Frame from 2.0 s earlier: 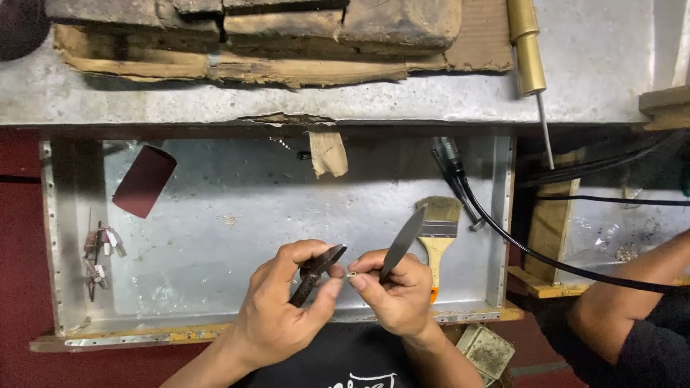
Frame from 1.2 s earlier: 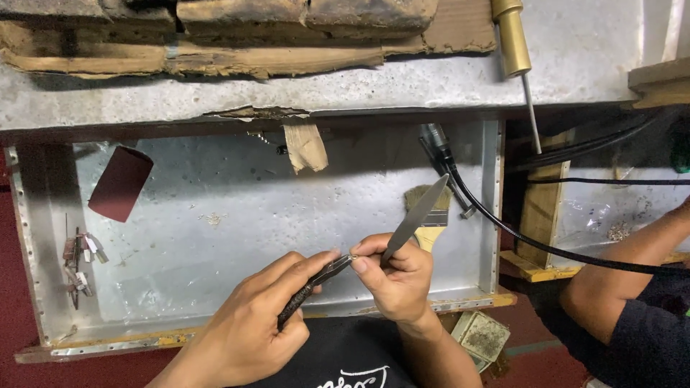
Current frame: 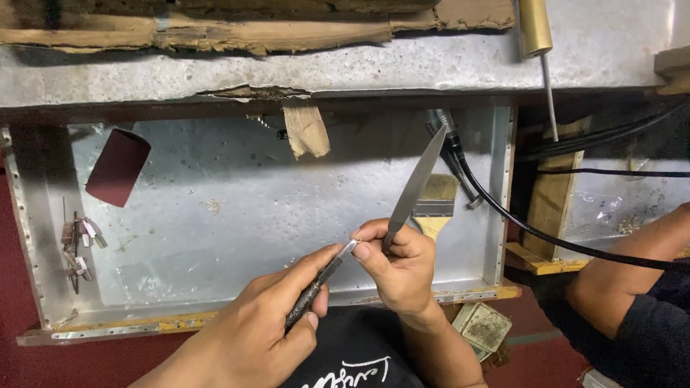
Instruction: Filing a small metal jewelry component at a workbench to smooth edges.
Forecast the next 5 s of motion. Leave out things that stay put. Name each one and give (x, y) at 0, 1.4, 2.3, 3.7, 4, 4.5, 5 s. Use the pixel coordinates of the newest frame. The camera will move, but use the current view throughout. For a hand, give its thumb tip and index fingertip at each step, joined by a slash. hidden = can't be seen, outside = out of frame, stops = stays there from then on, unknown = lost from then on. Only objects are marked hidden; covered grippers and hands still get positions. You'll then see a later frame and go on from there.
dark metal pliers: (318, 282) (260, 177) (266, 169) stops
tapered steel hand file: (412, 192) (342, 177) (335, 170) (332, 170) (332, 173) (359, 194) (339, 190)
tiny metal jewelry piece: (356, 240) (309, 149) hidden hidden hidden (312, 148) (310, 145)
left hand: (308, 317)/(344, 245) (270, 176)/(299, 147) (242, 164)/(304, 144) (239, 164)/(303, 141) (238, 166)/(302, 143) (251, 167)/(301, 144) (250, 165)/(301, 145)
right hand: (358, 246)/(357, 237) (366, 232)/(368, 203) (365, 230)/(363, 207) (362, 226)/(359, 204) (361, 228)/(357, 206) (383, 254)/(384, 228) (368, 247)/(367, 223)

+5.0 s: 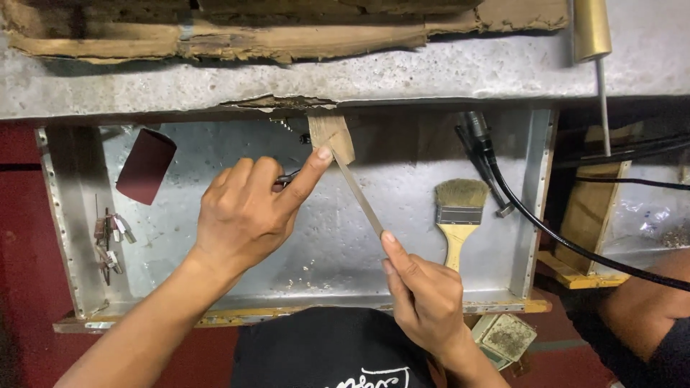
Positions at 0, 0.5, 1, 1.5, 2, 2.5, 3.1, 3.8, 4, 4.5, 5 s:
dark metal pliers: (285, 180) (286, 179) (286, 180) (283, 181) (287, 178) (287, 177) (297, 190) (278, 186) (281, 183) stops
tapered steel hand file: (361, 200) (355, 187) (347, 175) (361, 202) (354, 189) (356, 197) (365, 184) (374, 183) (368, 190) (368, 182) (365, 193)
left hand: (271, 173)/(323, 155) (265, 174)/(324, 152) (262, 177)/(323, 156) (266, 175)/(321, 155) (260, 175)/(324, 156) (259, 175)/(324, 156) (309, 206)/(315, 152) (288, 194)/(318, 151) (269, 182)/(320, 153) (265, 179)/(322, 151) (274, 183)/(321, 152)
right hand: (389, 260)/(390, 237) (383, 242)/(381, 224) (392, 236)/(374, 214) (389, 258)/(390, 239) (382, 250)/(384, 221) (384, 259)/(384, 225) (390, 242)/(393, 219) (398, 241)/(400, 220) (402, 242)/(395, 229) (412, 232)/(395, 224) (409, 241)/(394, 234)

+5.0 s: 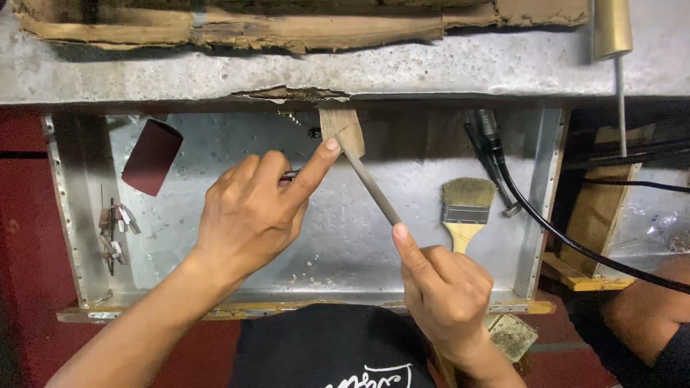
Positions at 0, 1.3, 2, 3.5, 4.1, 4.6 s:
dark metal pliers: (290, 175) (333, 283) (339, 294) (301, 176) stops
tapered steel hand file: (373, 189) (421, 172) (421, 171) (365, 182) (372, 188) (355, 168)
tiny metal jewelry piece: (342, 149) (391, 249) (392, 258) (346, 156) (349, 155) hidden
left hand: (282, 176)/(331, 145) (323, 312)/(374, 252) (329, 324)/(380, 263) (261, 180)/(336, 144) (258, 183)/(336, 147) (264, 176)/(335, 146)
right hand: (416, 238)/(403, 231) (397, 259)/(391, 238) (395, 259)/(390, 253) (390, 245)/(390, 212) (400, 254)/(400, 222) (384, 236)/(384, 201)

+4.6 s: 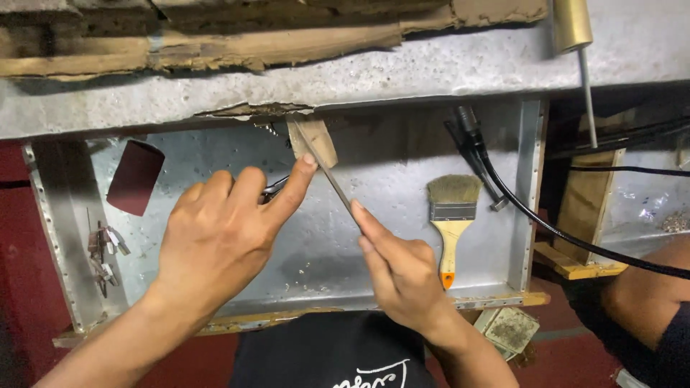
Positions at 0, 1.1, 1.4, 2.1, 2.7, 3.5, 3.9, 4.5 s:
tapered steel hand file: (330, 177) (344, 192) (346, 191) (342, 184) (345, 190) (344, 184) (351, 195) (355, 196)
right hand: (365, 242)/(361, 207) (378, 256)/(376, 222) (383, 257)/(378, 222) (372, 239)/(366, 207) (378, 248)/(372, 214) (378, 245)/(373, 211) (384, 251)/(377, 219) (389, 249)/(383, 219)

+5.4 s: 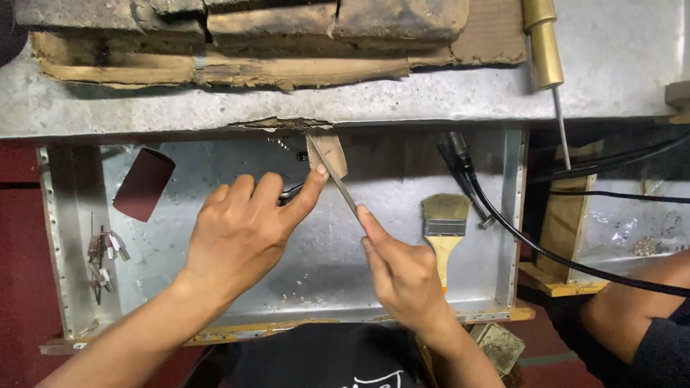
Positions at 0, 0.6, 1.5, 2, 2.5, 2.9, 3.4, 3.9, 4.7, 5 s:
dark metal pliers: (289, 195) (295, 199) (286, 193) (308, 247) (319, 284) (286, 198) (292, 193) stops
tapered steel hand file: (337, 182) (364, 195) (344, 194) (382, 198) (387, 217) (358, 199) (355, 201) (345, 188) (353, 195) (351, 193)
tiny metal jewelry piece: (330, 172) (326, 170) (327, 173) (350, 218) (374, 265) (333, 174) stops
left hand: (253, 201)/(319, 168) (302, 215)/(318, 169) (264, 196)/(320, 168) (312, 263)/(341, 210) (323, 297)/(360, 262) (283, 201)/(324, 166) (259, 196)/(327, 162) (266, 196)/(324, 164) stops
right hand: (368, 243)/(365, 213) (389, 250)/(384, 220) (372, 247)/(373, 221) (375, 253)/(381, 223) (372, 270)/(372, 257) (383, 255)/(385, 224) (384, 256)/(384, 230) (374, 246)/(375, 219) (376, 240)/(372, 213) (376, 249)/(376, 222)

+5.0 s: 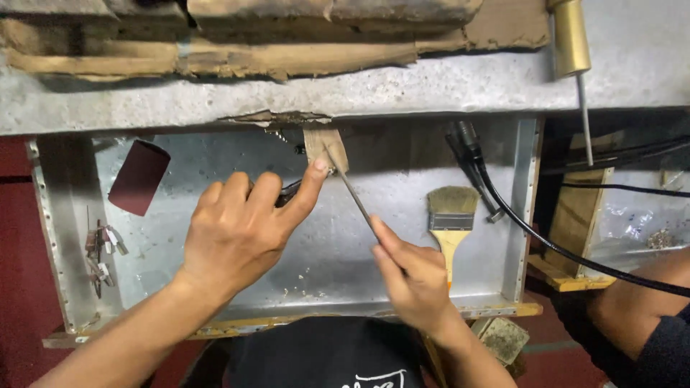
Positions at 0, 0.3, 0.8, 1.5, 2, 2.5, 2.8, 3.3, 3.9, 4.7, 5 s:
dark metal pliers: (289, 192) (287, 192) (289, 193) (286, 201) (287, 200) (294, 205) (316, 272) (324, 291) (319, 186) (290, 191) (287, 192)
tapered steel hand file: (350, 190) (352, 195) (355, 193) (356, 203) (351, 186) (349, 198) (401, 202) (386, 229) (366, 182) (339, 180) (338, 182)
tiny metal jewelry piece: (331, 170) (330, 172) (331, 170) (325, 169) (326, 170) (325, 169) (357, 235) (373, 261) (334, 178) hidden hidden
left hand: (259, 193)/(321, 160) (258, 192)/(322, 161) (257, 195)/(319, 161) (297, 211)/(319, 166) (299, 209)/(322, 168) (304, 214)/(320, 167) (322, 286)/(350, 228) (324, 308)/(368, 261) (289, 217)/(313, 181) (277, 187)/(322, 166) (275, 186)/(320, 167)
right hand: (377, 248)/(377, 220) (376, 252)/(375, 227) (381, 246)/(382, 221) (379, 257)/(379, 225) (374, 233)/(375, 205) (357, 250)/(365, 225) (369, 247)/(379, 230) (373, 265)/(378, 253) (392, 251)/(399, 220) (373, 238)/(369, 213) (371, 240)/(368, 217)

